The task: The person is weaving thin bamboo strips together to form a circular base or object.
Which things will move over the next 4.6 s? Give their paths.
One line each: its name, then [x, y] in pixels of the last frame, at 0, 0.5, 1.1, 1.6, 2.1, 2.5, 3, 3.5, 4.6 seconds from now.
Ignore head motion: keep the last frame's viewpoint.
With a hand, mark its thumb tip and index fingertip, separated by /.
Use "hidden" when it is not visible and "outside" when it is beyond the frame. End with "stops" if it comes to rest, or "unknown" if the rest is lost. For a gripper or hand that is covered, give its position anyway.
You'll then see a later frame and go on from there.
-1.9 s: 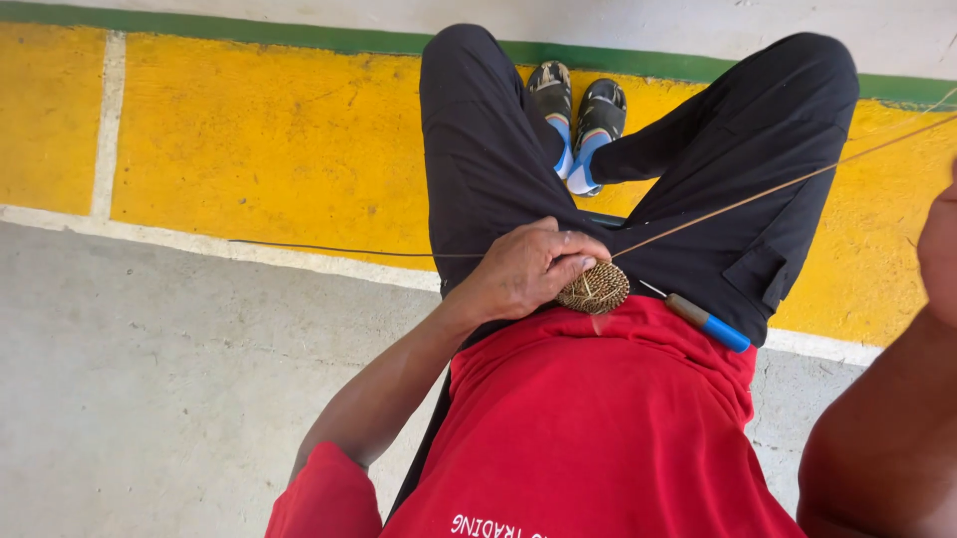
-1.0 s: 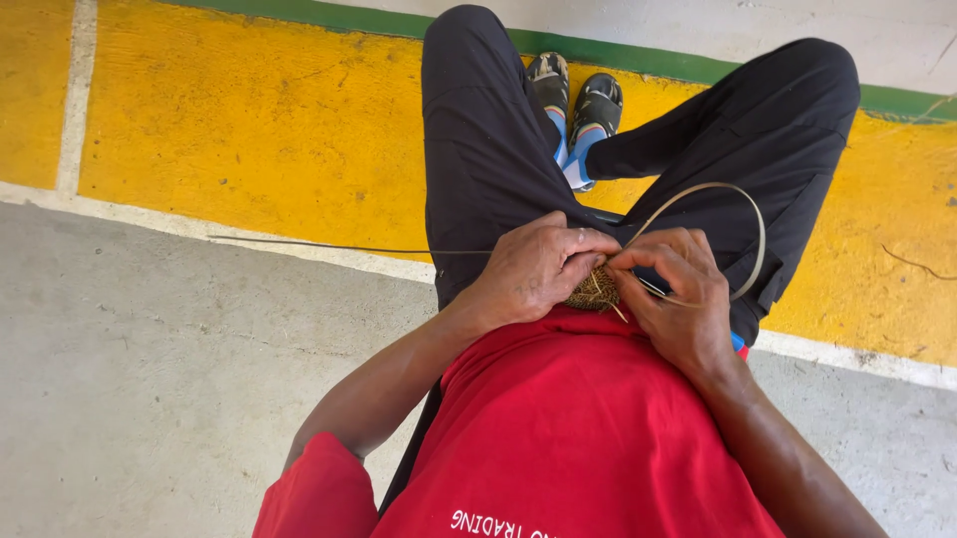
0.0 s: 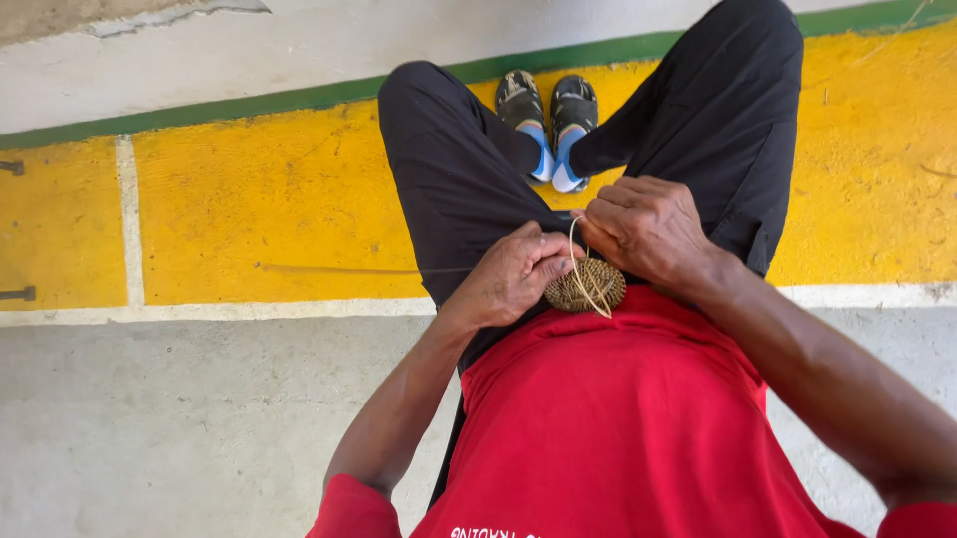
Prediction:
thin pale bamboo strip: [577, 269] [565, 358] [589, 239] [563, 201] [596, 158] [600, 157] [624, 184] [601, 330] [576, 212]
left hand: [575, 266]/[578, 257] [571, 292]/[586, 275] [568, 278]/[581, 261] [572, 283]/[586, 267] [570, 268]/[575, 259] [566, 268]/[580, 259] [566, 266]/[578, 256] [570, 270]/[581, 256] [574, 277]/[590, 266]
right hand: [577, 227]/[609, 234] [588, 272]/[573, 275] [607, 215]/[614, 220] [541, 116]/[564, 125] outside/[667, 5] [612, 249]/[614, 223] [595, 267]/[593, 261] [598, 279]/[591, 267] [563, 111]/[590, 129]

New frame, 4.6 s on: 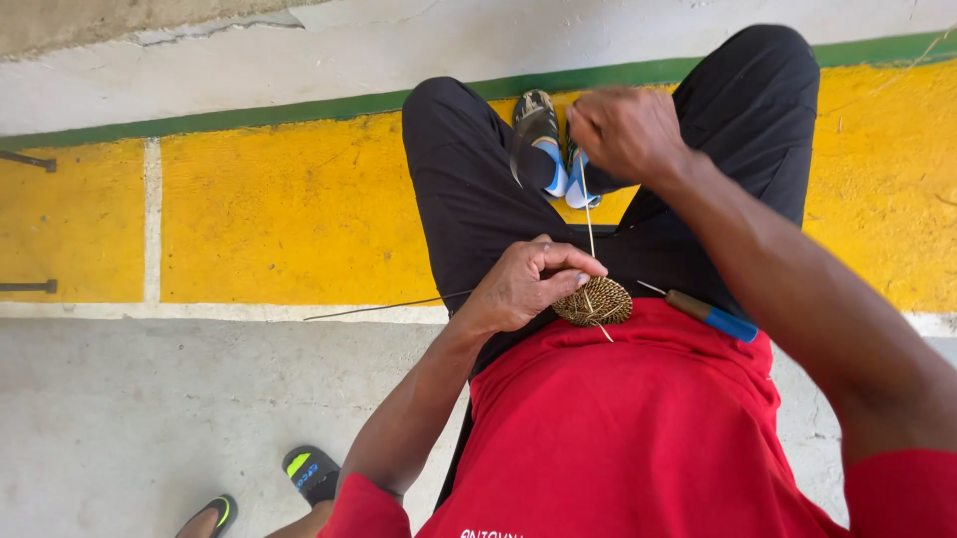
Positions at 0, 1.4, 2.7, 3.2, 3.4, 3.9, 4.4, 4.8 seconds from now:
thin pale bamboo strip: [588, 217] [630, 175] [616, 403] [610, 247] [637, 259] [623, 260] [622, 268] [651, 187]
left hand: [584, 280]/[600, 271] [581, 272]/[594, 262] [595, 278]/[609, 268] [591, 272]/[603, 262] [598, 275]/[605, 266] [617, 282]/[613, 281] [609, 281]/[621, 269] [611, 280]/[622, 267]
right hand: [579, 118]/[605, 136] [606, 276]/[605, 259] [606, 275]/[588, 264] [663, 158]/[673, 145] [616, 269]/[618, 252] [629, 242]/[655, 256] [634, 253]/[631, 258] [677, 123]/[686, 142]

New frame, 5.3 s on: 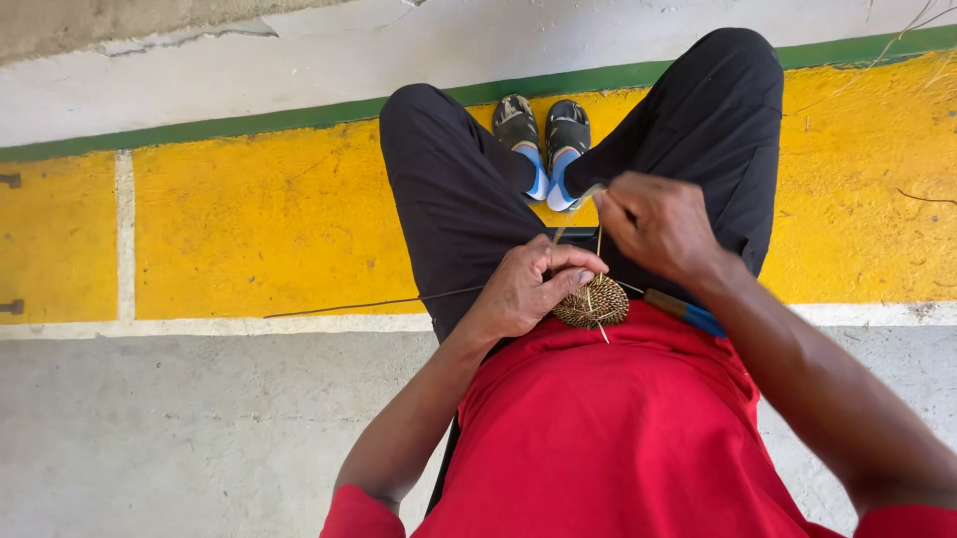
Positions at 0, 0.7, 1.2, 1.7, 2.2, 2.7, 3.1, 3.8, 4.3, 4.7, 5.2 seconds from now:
thin pale bamboo strip: [598, 232] [641, 121] [647, 172] [650, 180] [637, 203] [636, 286] [613, 280] [630, 266] [670, 183] [638, 165] [652, 166]
right hand: [600, 198]/[626, 214] [696, 181]/[703, 168] [617, 275]/[618, 265] [616, 277]/[617, 267] [606, 287]/[603, 274] [617, 245]/[610, 241] [610, 253]/[598, 244] [594, 226]/[617, 235] [766, 107]/[744, 118] [625, 269]/[623, 249] [635, 268]/[633, 253]

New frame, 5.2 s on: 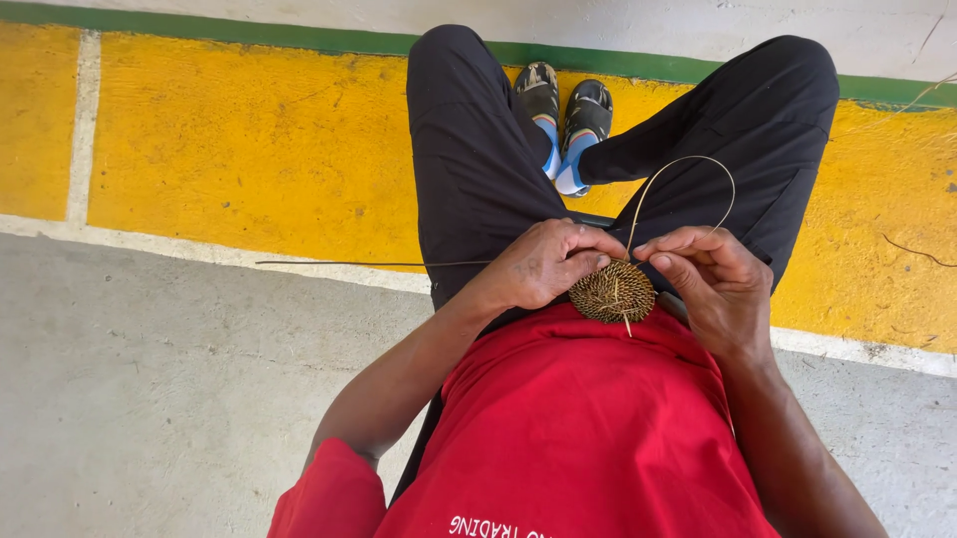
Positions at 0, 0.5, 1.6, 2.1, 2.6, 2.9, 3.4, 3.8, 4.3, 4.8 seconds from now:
round woven bamboo base: [613, 290] [605, 295] [579, 296] [580, 293] stops
thin pale bamboo strip: [703, 157] [679, 202] [631, 215] [606, 198] [665, 146] [669, 123] [662, 210] [658, 217] [611, 289] [600, 259]
left hand: [608, 261]/[624, 254] [609, 263]/[624, 251] [583, 272]/[600, 264] [578, 267]/[595, 260] [581, 257]/[593, 245] [579, 261]/[594, 260] [587, 262]/[601, 258] [584, 264]/[602, 256] stops
right hand: [659, 261]/[661, 244] [628, 275]/[632, 262] [667, 191]/[661, 169] [622, 119]/[653, 147] [763, 37]/[734, 67] [664, 241]/[668, 219] [603, 281]/[606, 268] [602, 278]/[607, 263] [605, 247]/[598, 235] [612, 237]/[606, 228]

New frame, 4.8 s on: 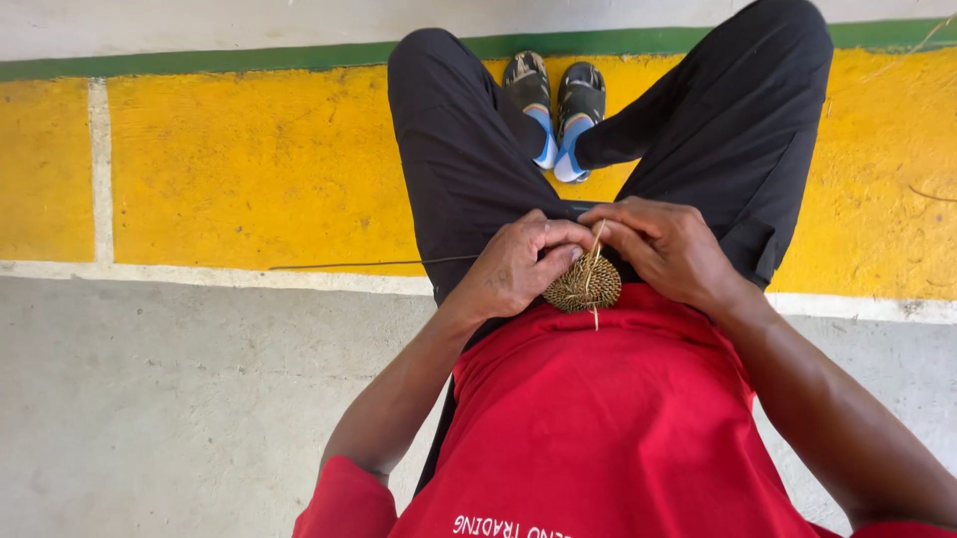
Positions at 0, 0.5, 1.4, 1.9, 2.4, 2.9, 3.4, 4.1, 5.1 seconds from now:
thin pale bamboo strip: [595, 251] [601, 197] [648, 163] [642, 199] [635, 273] [622, 302] [600, 316] [613, 339] [602, 200]
left hand: [577, 256]/[593, 243] [577, 258]/[592, 248] [572, 256]/[589, 244] [576, 258]/[594, 246] [579, 261]/[597, 245] [578, 262]/[597, 248] [580, 271]/[600, 258] [578, 279]/[598, 267] [580, 263]/[599, 252]
right hand: [605, 228]/[599, 219] [618, 106]/[645, 130] [607, 263]/[607, 250] [599, 272]/[602, 257] [617, 239]/[606, 235] [622, 200]/[611, 194] [593, 260]/[588, 265] [592, 263]/[584, 273] [610, 120]/[637, 141]

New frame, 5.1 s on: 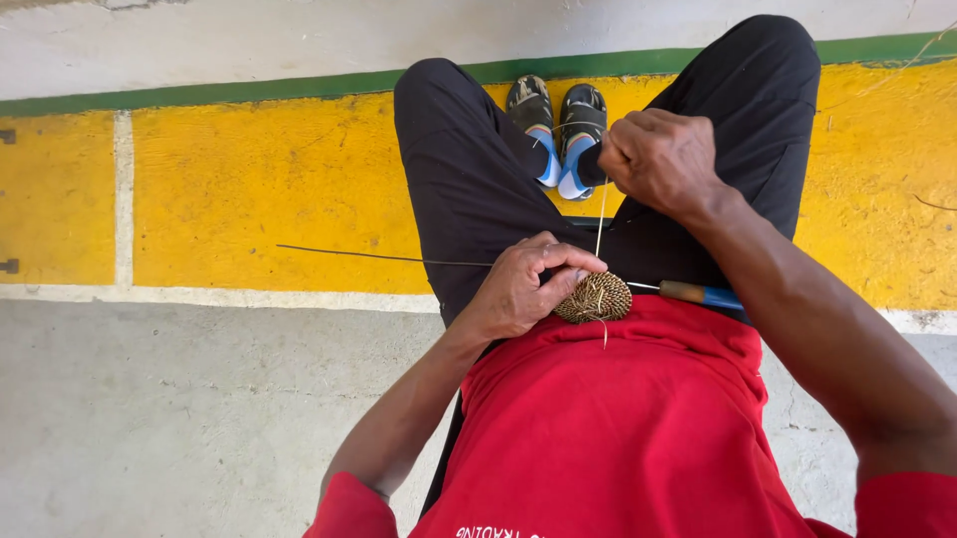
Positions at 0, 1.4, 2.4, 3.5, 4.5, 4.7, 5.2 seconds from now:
round woven bamboo base: [594, 297] [564, 298] [572, 297] [573, 286] stops
thin pale bamboo strip: [603, 214] [645, 234] [639, 207] [652, 200] [636, 206] [637, 205] [634, 218]
left hand: [582, 274]/[599, 263] [524, 289]/[513, 278] [564, 305]/[560, 290] [564, 263]/[571, 251] stops
right hand: [608, 137]/[634, 156] [600, 314]/[594, 302] [594, 304]/[588, 288] [711, 162]/[696, 184] [587, 276]/[589, 264] [588, 274]/[588, 265] [583, 268]/[583, 257]

